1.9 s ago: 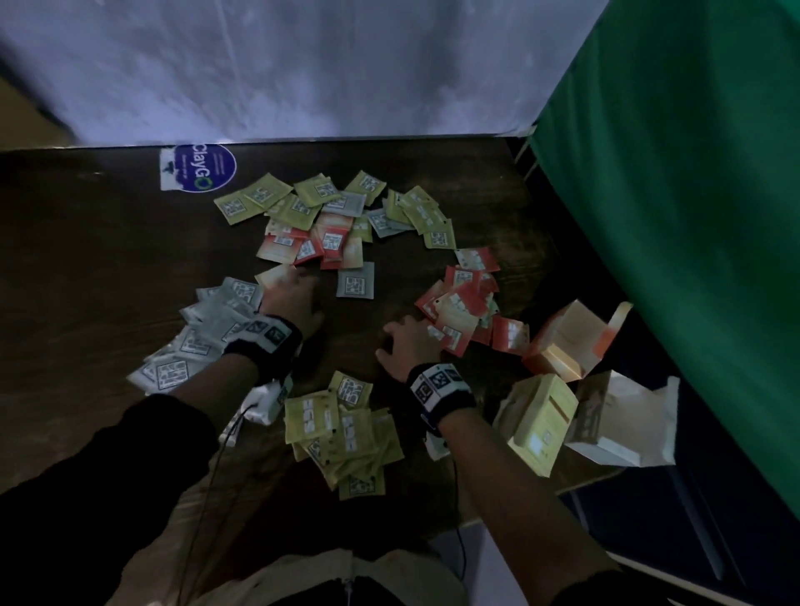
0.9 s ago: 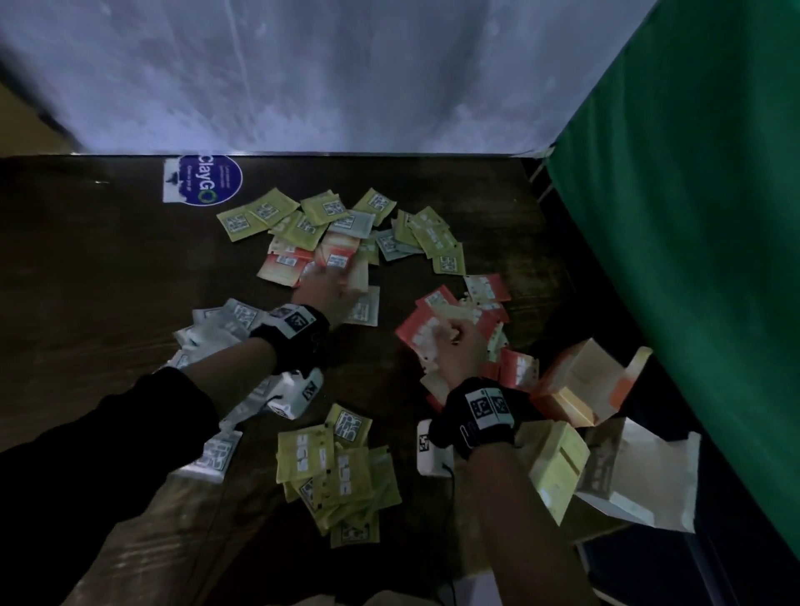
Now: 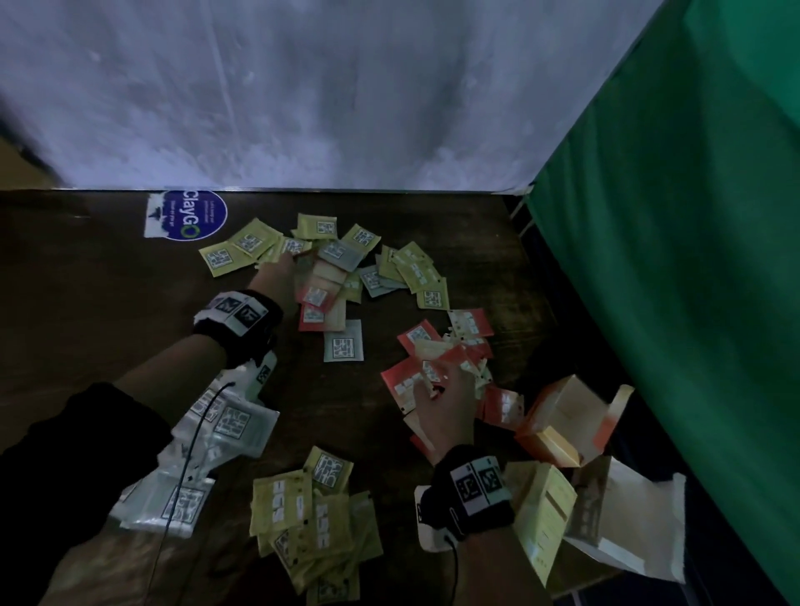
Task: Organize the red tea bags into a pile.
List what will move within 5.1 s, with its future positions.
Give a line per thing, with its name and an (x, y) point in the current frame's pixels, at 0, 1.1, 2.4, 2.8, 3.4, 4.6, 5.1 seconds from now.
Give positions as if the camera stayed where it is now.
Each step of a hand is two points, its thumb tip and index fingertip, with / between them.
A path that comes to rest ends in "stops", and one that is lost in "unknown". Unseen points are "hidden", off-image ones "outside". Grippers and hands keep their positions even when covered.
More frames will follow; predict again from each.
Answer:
gray tea bag: (344, 341) (344, 341) hidden (342, 295) (349, 385) hidden hidden
bunch of yellow tea bags: (418, 272) (418, 272) (420, 267) (404, 336) (384, 446) (349, 493) (366, 497)
pair of gray tea bags: (378, 281) (378, 281) (415, 266) (394, 328) (366, 426) (181, 391) hidden
left hand: (300, 291)/(290, 266) (317, 343)/(326, 319) (352, 352)/(366, 317) (347, 316)/(355, 268) (358, 430)/(358, 400) (201, 411)/(201, 385) (312, 351)/(302, 313)
right hand: (418, 377)/(430, 360) (463, 327)/(500, 314) (417, 269)/(413, 262) (393, 330)/(390, 312) (363, 436)/(363, 411) (331, 534)/(368, 465) (412, 494)/(413, 484)

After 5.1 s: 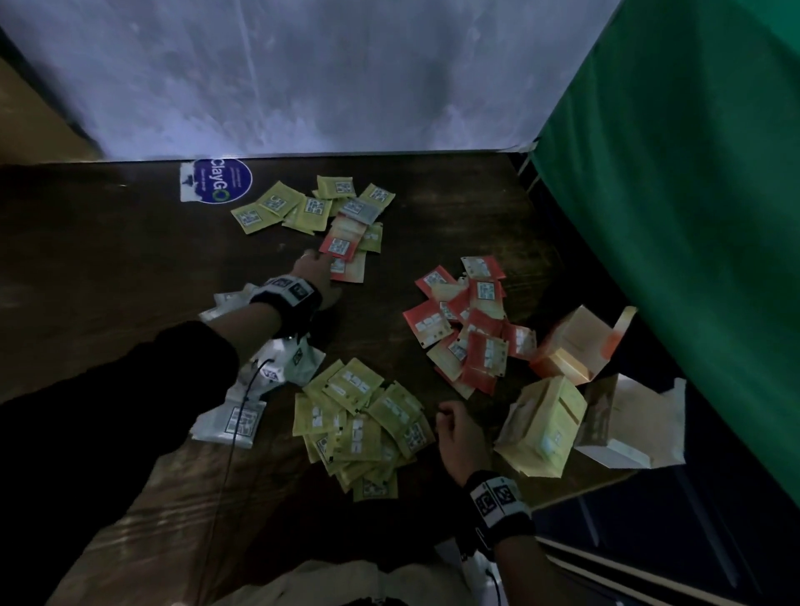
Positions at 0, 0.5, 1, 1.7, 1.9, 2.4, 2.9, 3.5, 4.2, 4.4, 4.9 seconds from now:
bunch of red tea bags: (342, 255) (342, 242) (395, 272) (470, 279) hidden hidden hidden hidden hidden hidden hidden
bunch of yellow tea bags: (280, 209) (280, 209) (280, 209) (280, 208) (280, 202) (283, 213) (293, 213) (324, 203) (366, 332) (357, 336) (365, 338)
small stack of yellow tea bags: (371, 237) (371, 237) (391, 244) (372, 240) (372, 240) (356, 240) (370, 245) (361, 230) (370, 323) (355, 335) (358, 346)
left hand: (341, 292)/(329, 261) (356, 264)/(354, 238) (396, 280)/(386, 262) (328, 227)/(294, 192) (332, 217)/(277, 175) (306, 227)/(297, 202) (294, 231)/(281, 203) (327, 209)/(329, 197) (323, 350)/(342, 308) (299, 367)/(319, 343) (337, 204)/(325, 188)
right hand: (438, 411)/(438, 406) (436, 410)/(439, 405) (430, 314)/(441, 304) (443, 260)/(464, 240) (387, 236)/(405, 211) (354, 250)/(364, 229) (362, 241)/(365, 240) (357, 220)/(358, 215) (366, 317)/(370, 306) (357, 329)/(367, 315) (373, 231)/(385, 215)

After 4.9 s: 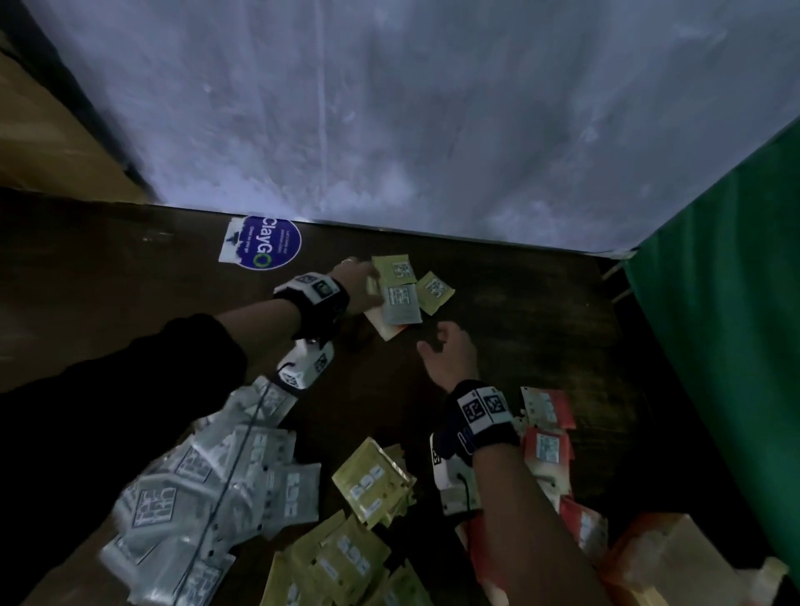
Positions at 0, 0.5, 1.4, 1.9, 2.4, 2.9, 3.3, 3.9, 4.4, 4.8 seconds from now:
gray tea bag: (401, 304) (399, 316) (452, 332) (498, 358) (528, 388) (438, 503) (385, 568) (297, 477) stops
red tea bag: (385, 324) (382, 331) (433, 332) (487, 344) (530, 362) (418, 483) (345, 580) (217, 438) (364, 521) (286, 441)
yellow tea bag: (434, 292) (434, 292) (434, 292) (443, 299) (471, 329) (410, 464) (366, 540) (274, 435) (402, 496) (369, 551)
few yellow tea bags: (394, 271) (419, 315) (481, 322) (530, 354) (571, 391) (472, 477) (378, 560) (252, 444) (391, 522) (370, 569)
left hand: (384, 300)/(376, 276) (385, 339)/(408, 293) (442, 318)/(454, 304) (442, 316)/(442, 263) (468, 328)/(481, 299) (441, 539)/(429, 489) outside/(375, 586) (229, 431)/(239, 421) (365, 533)/(393, 455) (287, 440)/(291, 425)
right hand: (420, 343)/(439, 322) (416, 339)/(441, 318) (451, 325)/(462, 319) (497, 349)/(502, 344) (535, 386)/(530, 371) (445, 520)/(445, 500) (412, 590)/outside (319, 487)/(313, 496) (405, 515)/(405, 498) (397, 554)/(395, 554)

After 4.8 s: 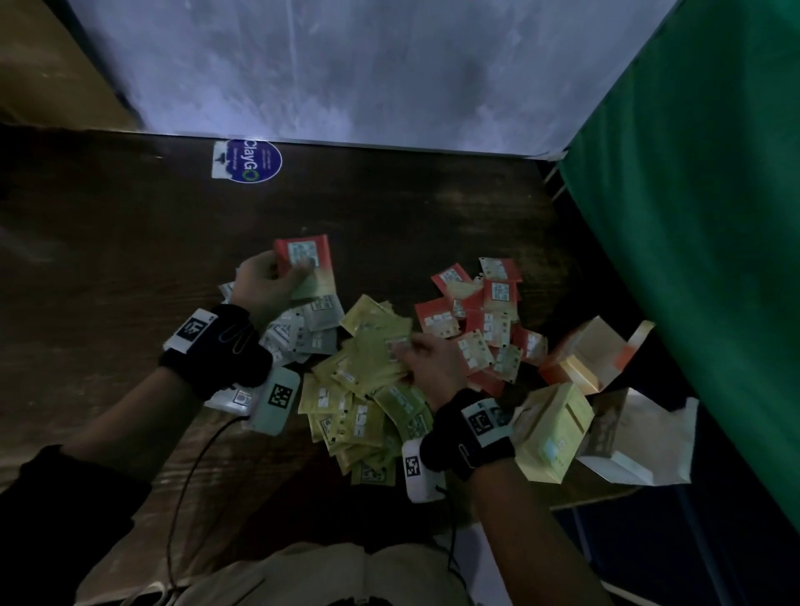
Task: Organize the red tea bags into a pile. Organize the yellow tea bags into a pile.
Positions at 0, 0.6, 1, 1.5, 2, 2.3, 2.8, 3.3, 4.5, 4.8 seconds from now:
yellow tea box: (551, 431) (551, 431) (551, 431) (551, 424) (489, 441) (495, 447) (504, 447) stops
red tea bag: (306, 265) (400, 338) (490, 311) stops
yellow tea bag: (375, 344) (377, 374) (377, 374) (377, 374) (377, 374) (377, 374) (377, 374) hidden hidden hidden
stack of yellow tea bags: (359, 415) (359, 415) (359, 415) (359, 415) (359, 415) (359, 415) (358, 399) (372, 380) (386, 357) (351, 367)
left hand: (308, 258)/(307, 257) (372, 338)/(371, 313) (322, 350)/(329, 308) (358, 368)/(372, 361) (368, 415)/(383, 405) (355, 420)/(366, 404) (344, 423)/(356, 397) (367, 393)/(351, 358) (367, 366)/(387, 360) (336, 350)/(341, 349)
right hand: (395, 343)/(393, 344) (414, 325)/(413, 316) (492, 314)/(496, 304) (530, 416)/(582, 426) (481, 454)/(511, 413) (490, 425)/(511, 397) (351, 454)/(395, 376) (408, 409)/(409, 398) (379, 385)/(378, 374) (388, 407)/(390, 379)

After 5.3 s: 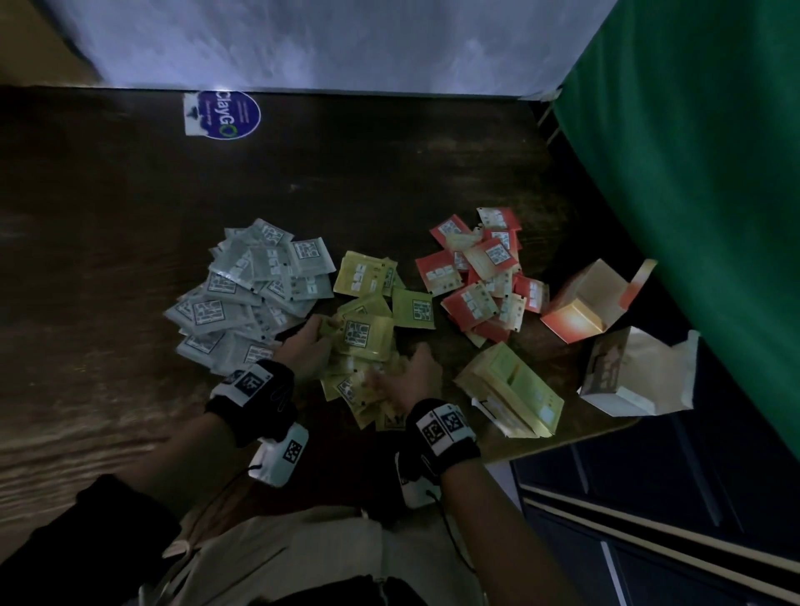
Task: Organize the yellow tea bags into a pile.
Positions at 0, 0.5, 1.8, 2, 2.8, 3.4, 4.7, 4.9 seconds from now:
stack of yellow tea bags: (362, 344) (390, 331) (379, 329) (384, 330) (383, 331) (364, 327) (448, 324) (549, 325)
left hand: (332, 331)/(338, 325) (379, 303)/(380, 326) (371, 297)/(382, 270) (376, 290)/(396, 297) (379, 341)/(397, 311) (362, 298)/(378, 282) (447, 291)/(468, 319) (504, 296)/(515, 303)
right hand: (365, 370)/(407, 356) (418, 331)/(426, 323) (381, 333)/(389, 324) (390, 324)/(397, 319) (403, 322)/(401, 303) (374, 351)/(358, 332) (440, 334)/(451, 297) (540, 332)/(564, 324)

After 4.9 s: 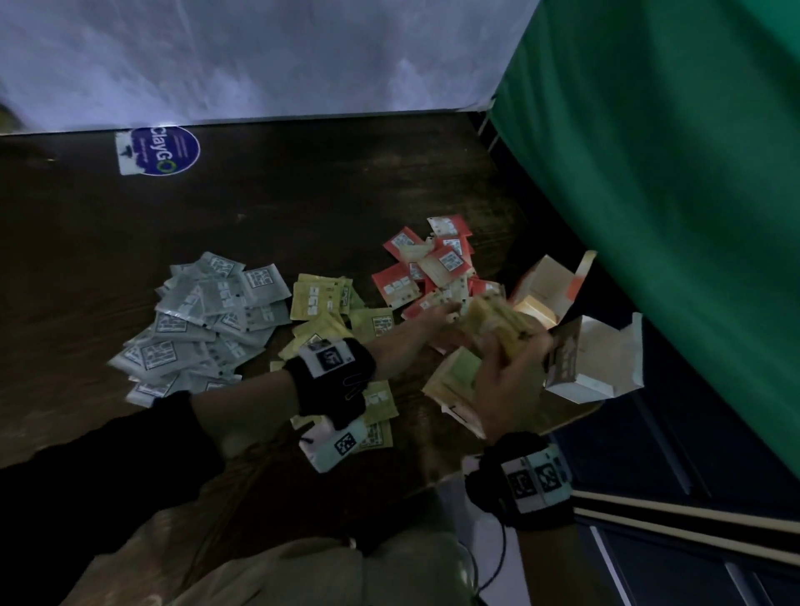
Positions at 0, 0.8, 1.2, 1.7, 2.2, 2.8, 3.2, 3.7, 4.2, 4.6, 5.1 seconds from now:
yellow tea box: (458, 387) (484, 380) (491, 380) (492, 388) stops
stack of yellow tea bags: (500, 325) (483, 382) hidden hidden hidden hidden hidden hidden hidden hidden hidden
handful of yellow tea bags: (319, 335) (319, 335) (319, 335) (337, 347) (334, 338) (346, 317) (348, 321) (310, 294) (307, 366) (308, 374) (332, 338)
yellow tea bag: (379, 401) (379, 401) (379, 401) (379, 401) (379, 401) (379, 401) (379, 401) (379, 401) (372, 385) (379, 375) (366, 327)
left hand: (451, 302)/(466, 308) (459, 347)/(469, 338) (461, 356)/(466, 357) (348, 354)/(341, 325) (343, 361)/(317, 324) (347, 308)/(334, 328) (359, 318)/(365, 312) (336, 282)/(331, 272) (304, 388)/(311, 336) (296, 386)/(308, 336) (352, 300)/(348, 313)
right hand: (491, 333)/(513, 323) (487, 395)/(494, 373) (462, 375)/(462, 391) (392, 406)/(390, 396) (353, 406)/(387, 377) (366, 323)/(359, 328) (366, 336)/(358, 332) (382, 324)/(387, 322) (346, 398)/(375, 369) (356, 392)/(384, 369) (365, 338)/(365, 324)

